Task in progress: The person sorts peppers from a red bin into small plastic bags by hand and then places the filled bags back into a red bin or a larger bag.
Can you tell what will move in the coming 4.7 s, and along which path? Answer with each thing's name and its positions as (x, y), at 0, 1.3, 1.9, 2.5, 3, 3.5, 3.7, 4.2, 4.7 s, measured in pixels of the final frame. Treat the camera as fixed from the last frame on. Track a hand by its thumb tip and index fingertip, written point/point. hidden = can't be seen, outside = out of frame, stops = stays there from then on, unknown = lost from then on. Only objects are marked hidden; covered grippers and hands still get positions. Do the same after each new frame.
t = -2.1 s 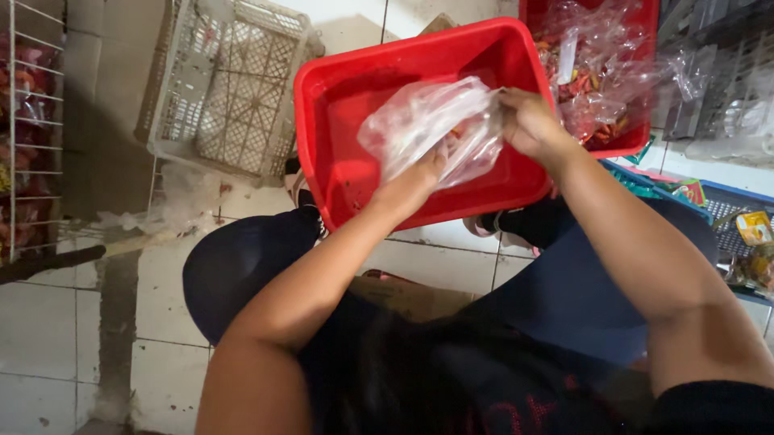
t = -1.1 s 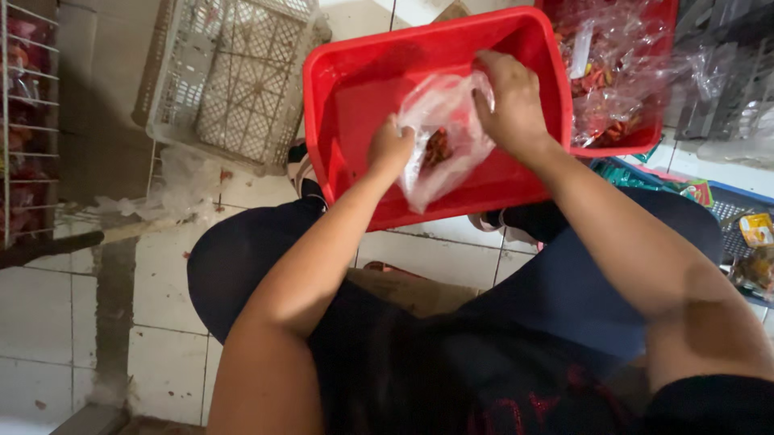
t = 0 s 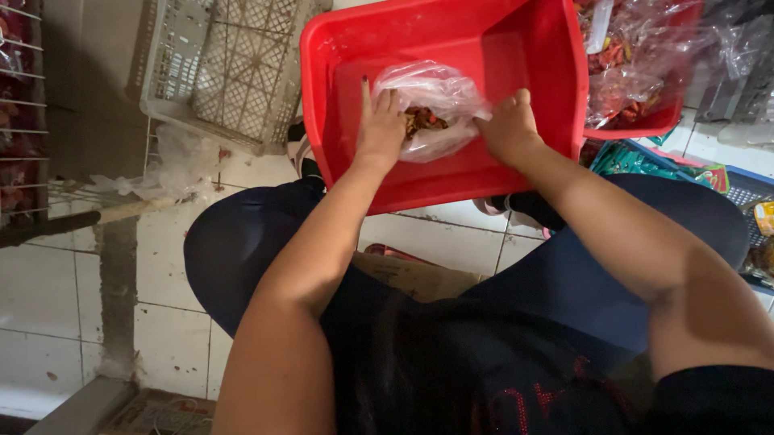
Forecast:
translucent white bag of pepper scraps: (428, 114) (440, 111) (446, 120) (444, 123) (440, 125) (445, 113) (444, 116) (441, 106) (443, 118)
left hand: (398, 125)/(396, 117) (435, 141)/(435, 136) (468, 188)/(456, 162) (469, 188)/(456, 166) (461, 186)/(450, 159) (436, 187)/(417, 145) (440, 181)/(426, 137) stops
right hand: (491, 135)/(479, 119) (471, 119)/(474, 109) (487, 87)/(471, 86) (469, 134)/(469, 126) (467, 134)/(464, 126) (447, 128)/(449, 126) (446, 118)/(449, 112) (432, 127)/(429, 120) (468, 85)/(460, 89)

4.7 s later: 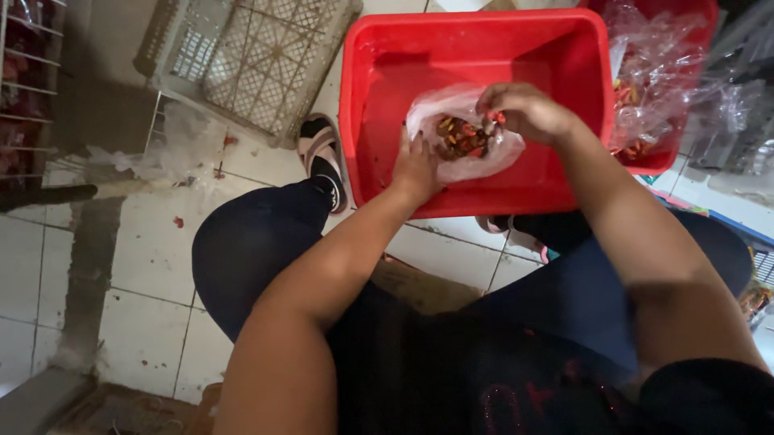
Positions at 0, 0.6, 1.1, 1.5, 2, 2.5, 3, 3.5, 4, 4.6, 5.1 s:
clear bag of orange-red peppers: hidden hidden hidden hidden hidden (601, 69) (610, 83) (612, 91) (668, 88) (530, 129) (709, 81)
handful of chili peppers: (495, 118) (490, 125) (487, 130) (485, 133) (554, 129) hidden hidden hidden outside (746, 86) hidden
left hand: (444, 189)/(434, 149) (445, 182)/(439, 147) (448, 185)/(439, 154) (443, 168)/(437, 151) (465, 172)/(458, 146) (428, 141)/(432, 131) (409, 113)/(409, 102) (464, 130)/(467, 119) (512, 130)/(516, 120) (474, 92)/(486, 100) (486, 123)/(488, 114)
right hand: (492, 105)/(483, 108) (464, 158)/(458, 156) (468, 137)/(470, 136) (483, 136)/(489, 130) (546, 108)/(544, 116) (603, 113)/(608, 104) (622, 101)/(622, 97) (618, 125)/(625, 126) (738, 85)/(740, 81) (744, 29)/(746, 40) (750, 55)/(757, 58)

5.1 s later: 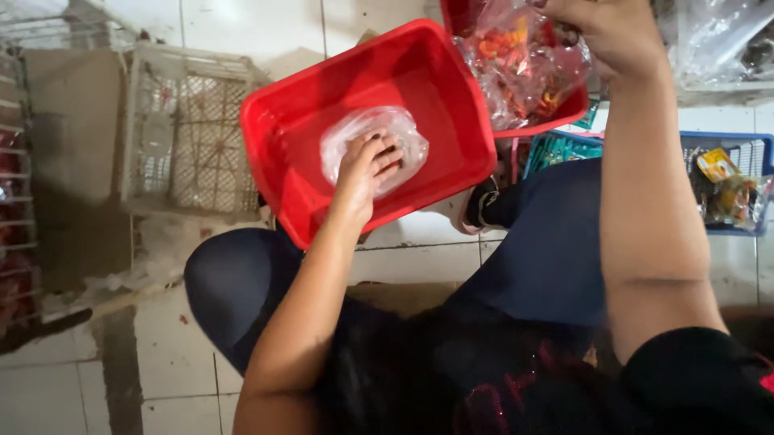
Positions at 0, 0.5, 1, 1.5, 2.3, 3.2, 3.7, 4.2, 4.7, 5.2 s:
large red plastic bin: (368, 133) (368, 133) (368, 133) (368, 133) (368, 133) (368, 133) (368, 133) (368, 133) (384, 113) (366, 112)
clear bag of orange-red peppers: (508, 46) (516, 81) (498, 87) hidden hidden hidden hidden hidden hidden hidden
clear bag of red peppers: hidden hidden (547, 104) (503, 96) (382, 137) (399, 146) (471, 68) (526, 48) (515, 70) (515, 70)
handful of chili peppers: hidden hidden hidden hidden (399, 114) (513, 39) outside hidden hidden hidden
left hand: (375, 141)/(382, 131) (387, 145)/(398, 141) (386, 145)/(399, 142) (401, 135)/(409, 127) (384, 118)/(385, 138) (367, 123)/(372, 144) (365, 131)/(369, 124) (347, 148)/(342, 143) (305, 148)/(274, 145) (293, 169)/(262, 160)
right hand: (551, 8)/(556, 8) (546, 44)/(544, 37) (572, 78)/(580, 71) (502, 57)/(503, 68) (414, 91)/(398, 82) (406, 134)/(398, 110) (558, 5)/outside outside (503, 91)/(514, 75) (410, 125)/(418, 79)

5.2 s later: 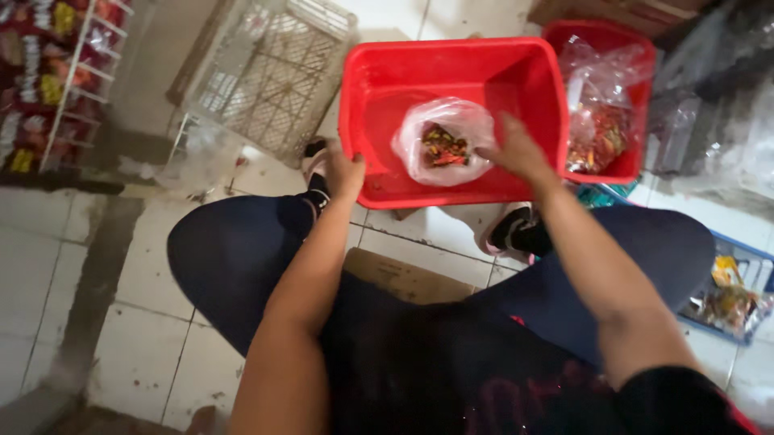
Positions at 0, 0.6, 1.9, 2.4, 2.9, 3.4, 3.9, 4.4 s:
handful of chili peppers: hidden hidden (522, 131) (477, 148) hidden hidden hidden hidden
left hand: (360, 151)/(335, 133) (420, 178)/(414, 140) (443, 162)/(439, 164) (427, 146)/(426, 139) (415, 153)/(401, 127) (426, 156)/(406, 137) stops
right hand: (481, 149)/(503, 111) (499, 156)/(503, 135) (521, 145)/(519, 148) (473, 133)/(468, 130) (449, 165)/(446, 162) (465, 141)/(475, 137) (487, 140)/(515, 117) (477, 139)/(482, 139)

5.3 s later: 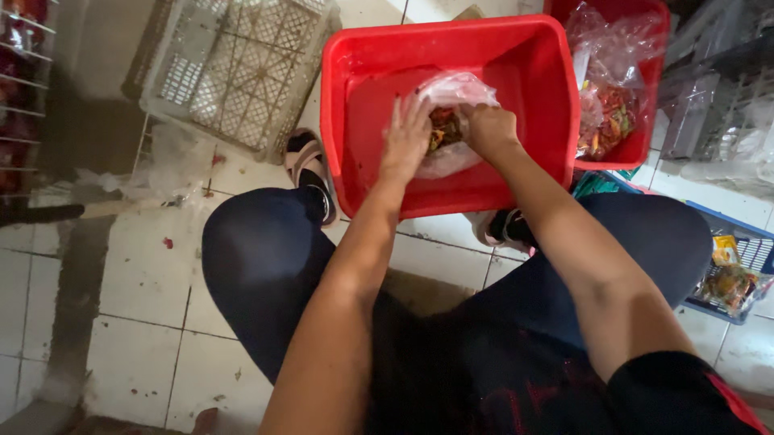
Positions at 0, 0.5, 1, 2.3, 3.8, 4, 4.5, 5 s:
translucent white bag of pepper scraps: (449, 123) (440, 122) (436, 122) (433, 133) stops
left hand: (422, 133)/(429, 114) (401, 125)/(410, 99) (430, 159)/(421, 149) (419, 169)/(412, 162) (423, 172)/(412, 164) (423, 168)/(407, 153) (425, 174)/(410, 158) (419, 163)/(408, 143)
right hand: (465, 123)/(464, 113) (460, 131)/(456, 101) (467, 157)/(462, 143) (433, 171)/(426, 165) (440, 156)/(440, 152) (434, 151)/(428, 144) (427, 153)/(429, 150) (446, 127)/(440, 126)

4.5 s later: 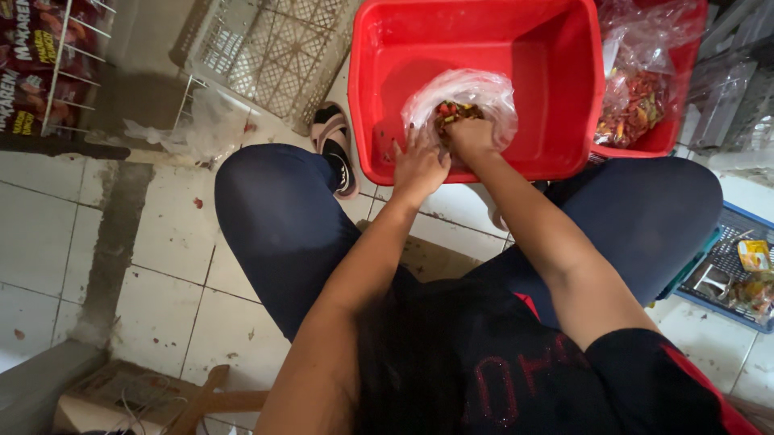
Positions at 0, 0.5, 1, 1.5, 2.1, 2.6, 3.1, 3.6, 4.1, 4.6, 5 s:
translucent white bag of pepper scraps: (461, 114) (457, 111) (472, 117) (454, 133) stops
clear bag of red and yellow peppers: hidden hidden hidden (616, 80) (597, 106) (636, 89) (514, 100) (498, 54) (501, 70) (511, 77) (490, 118)
handful of chili peppers: hidden hidden hidden hidden hidden hidden hidden (739, 85) (714, 91) (624, 99) (556, 105)
left hand: (447, 158)/(434, 143) (443, 147)/(433, 127) (455, 145)/(452, 133) (470, 128)/(472, 119) (480, 139)/(479, 121) (510, 129)/(508, 110) (462, 74)/(520, 88) (465, 59)/(472, 41) (443, 59)/(454, 55) (451, 65)/(444, 59) (473, 91)/(468, 79)
right hand: (452, 141)/(453, 138) (472, 113)/(466, 111) (513, 104)/(501, 106) (639, 74)/(637, 70) (619, 113)/(628, 116) (720, 64)/(719, 60) outside (755, 36)/(759, 59) (739, 32)/(737, 52) (606, 51)/(610, 47) (527, 91)/(526, 93)

